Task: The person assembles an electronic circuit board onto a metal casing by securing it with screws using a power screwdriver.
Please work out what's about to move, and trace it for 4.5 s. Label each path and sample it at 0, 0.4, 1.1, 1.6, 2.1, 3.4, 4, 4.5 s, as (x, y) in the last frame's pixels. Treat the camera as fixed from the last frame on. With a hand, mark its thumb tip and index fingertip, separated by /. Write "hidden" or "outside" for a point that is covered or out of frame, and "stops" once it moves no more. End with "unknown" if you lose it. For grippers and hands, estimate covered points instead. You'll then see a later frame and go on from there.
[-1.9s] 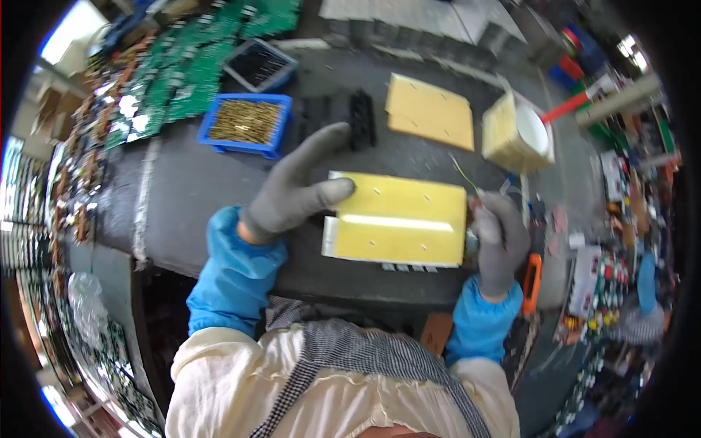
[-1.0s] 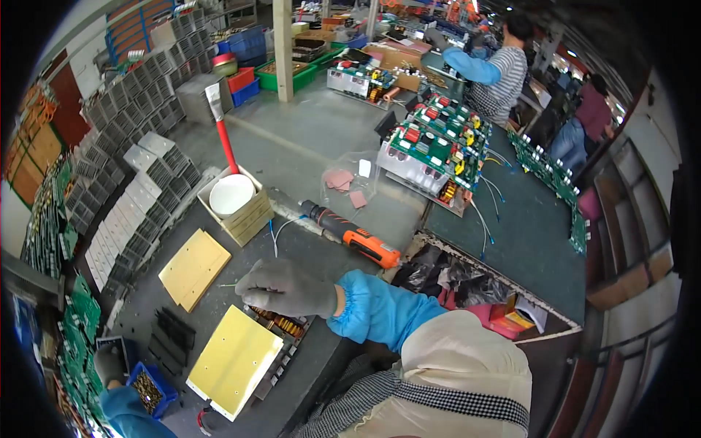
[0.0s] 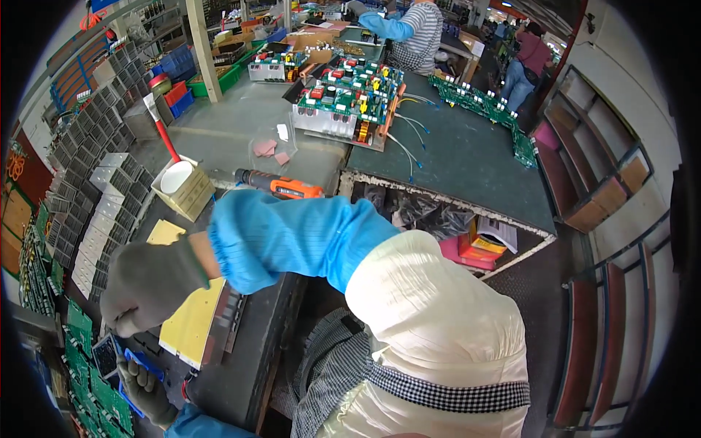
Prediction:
small black plastic spacer: hidden hidden hidden hidden hidden hidden (134, 310) (182, 286)
left hand: (122, 368)/(121, 356) (140, 350)/(145, 338) (137, 353)/(147, 344) (138, 353)/(142, 339) (142, 350)/(147, 336) (146, 362)/(156, 343) (132, 354)/(141, 343) (133, 351)/(136, 340)
right hand: (125, 334)/(124, 323) (116, 337)/(97, 345) (133, 355)/(116, 364) (130, 331)/(118, 325) (166, 315)/(157, 311) (169, 321)/(160, 323) (130, 303)/(111, 297) (177, 277)/(165, 272)

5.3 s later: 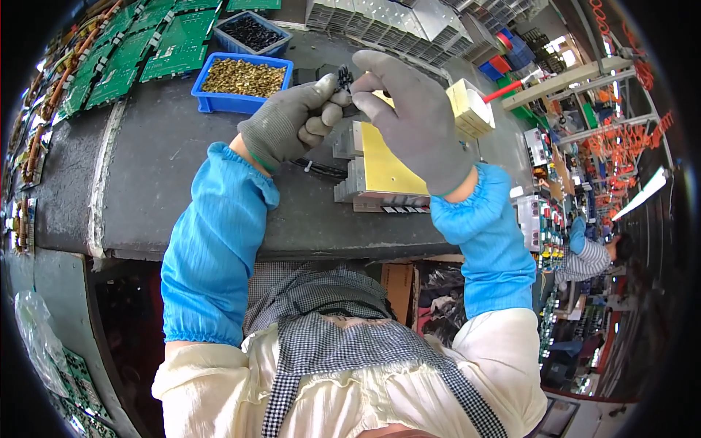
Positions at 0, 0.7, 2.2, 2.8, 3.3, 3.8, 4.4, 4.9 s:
green circuit board with components: hidden (547, 360) (547, 360) (547, 360) (547, 360) (547, 360) (535, 384) (546, 376)
small black plastic spacer: (348, 91) (394, 177) stops
left hand: (326, 76)/(344, 100) (311, 83)/(324, 76) (323, 69)/(333, 82) (324, 75)/(333, 83) (305, 73)/(309, 84) (257, 42)/(275, 47) (400, 46)/(407, 39) (513, 268)/(509, 263)
right hand: (363, 96)/(361, 62) (401, 172)/(402, 149) (437, 176)/(441, 156) (431, 176)/(427, 159) (496, 210)/(504, 198) (532, 350)/(531, 347) (507, 396)/(502, 403) (509, 382)/(508, 381)

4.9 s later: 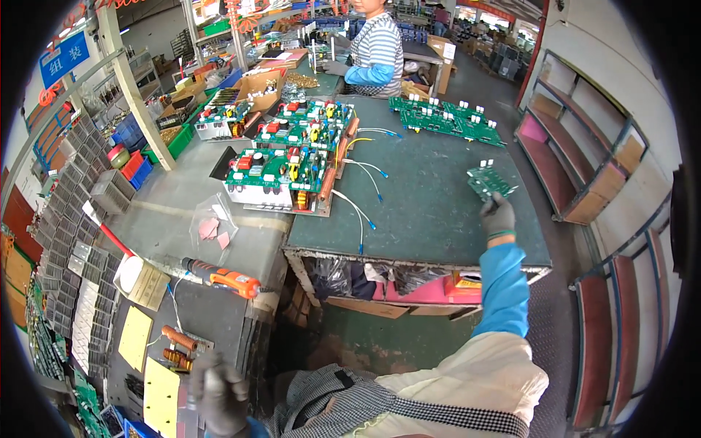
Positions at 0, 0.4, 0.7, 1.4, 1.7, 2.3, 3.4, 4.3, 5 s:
green circuit board with components: (490, 183) (329, 195) (127, 422) (141, 402) (160, 389) (230, 352) (213, 370) (142, 388) (145, 392)
left hand: (208, 373)/(217, 354) (229, 420)/(221, 386) outside/(167, 423) (184, 435)/(191, 404) (205, 427)/(208, 382) (225, 435)/(241, 380) outside/(230, 394) outside/(105, 419) (188, 430)/(134, 393)
right hand: (496, 194)/(496, 195) (346, 268)/(343, 238) outside/(175, 402) (200, 413)/(162, 365) (200, 420)/(156, 363) (275, 374)/(253, 357) (251, 360)/(208, 329) (182, 366)/(124, 347) (175, 365)/(140, 365)

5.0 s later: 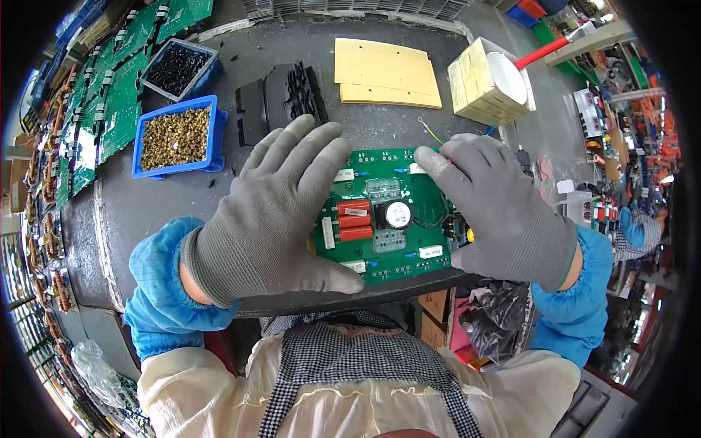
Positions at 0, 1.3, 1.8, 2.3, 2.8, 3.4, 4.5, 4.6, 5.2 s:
green circuit board with components: (411, 214) (414, 220) (406, 216) (409, 219) (408, 212) (409, 211) (391, 222) (390, 216) (377, 213)
left hand: (349, 291)/(342, 140) (355, 291)/(330, 138) (350, 287)/(329, 144) (348, 285)/(320, 146) (345, 279)/(317, 144) (355, 279)/(318, 137) (331, 281)/(311, 144) (312, 290)/(295, 155) (310, 274)/(291, 160)
right hand: (459, 230)/(429, 155) (462, 237)/(429, 157) (454, 239)/(424, 158) (426, 273)/(422, 156) (424, 255)/(418, 144) (429, 248)/(421, 144) (388, 264)/(362, 162) (392, 262)/(361, 166) (399, 266)/(362, 175)

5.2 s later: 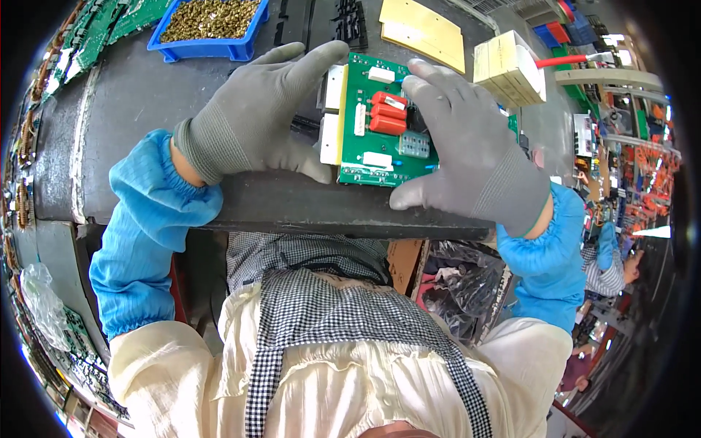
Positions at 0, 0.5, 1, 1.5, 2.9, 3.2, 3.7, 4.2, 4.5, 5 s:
green circuit board with components: (411, 126) (421, 145) (417, 131) (434, 117) (407, 104) (408, 103) (408, 129) (421, 146) (410, 117) (407, 124)
red and black cable with white connector: (307, 126) (307, 126) (307, 126) (307, 126) (307, 126) (307, 126) (307, 126) (307, 126) (307, 126) (267, 95)
left hand: (323, 179)/(353, 47) (373, 174)/(413, 63) (369, 170)/(397, 59) (356, 154)/(397, 54) (344, 144)/(378, 63) (345, 142)/(385, 60) (371, 159)/(368, 85) (382, 177)/(385, 90) (249, 98)/(226, 55) (220, 52)/(231, 48)
right hand: (415, 190)/(411, 83) (403, 191)/(419, 87) (409, 181)/(416, 77) (541, 168)/(552, 94) (326, 210)/(397, 167) (325, 209)/(402, 167) (469, 194)/(562, 135) (410, 179)/(412, 48) (418, 159)/(386, 44) (412, 172)/(386, 49)

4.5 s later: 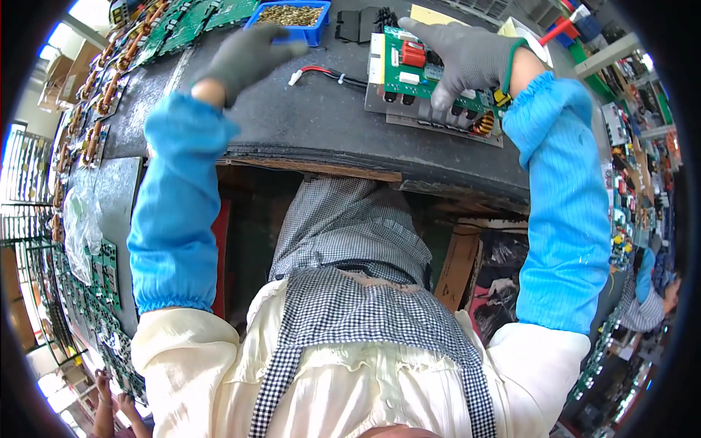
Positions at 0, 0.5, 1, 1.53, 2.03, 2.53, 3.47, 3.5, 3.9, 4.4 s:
green circuit board with components: (433, 71) (430, 73) (425, 69) (420, 73) (421, 78) (417, 77) (411, 81) (410, 83) (419, 76) (411, 75)
red and black cable with white connector: (325, 73) (330, 56) (332, 50) (335, 56) hidden hidden (378, 39) (377, 39) (372, 62) (389, 54)
left hand: (316, 57)/(299, 37) (296, 30)/(302, 34) (303, 17)/(326, 21) (328, 20)/(332, 43) (390, 42)/(366, 43) (387, 40)/(368, 44) (387, 53)/(370, 61) (385, 54)/(370, 60) (385, 44)/(372, 58) (383, 63)/(398, 43)
right hand: (445, 102)/(406, 25) (441, 110)/(406, 25) (437, 107)/(407, 28) (428, 105)/(401, 34) (435, 107)/(402, 33) (424, 109)/(404, 39) (413, 110)/(408, 42) (410, 107)/(407, 43) (410, 86)/(418, 28) (404, 102)/(402, 39)

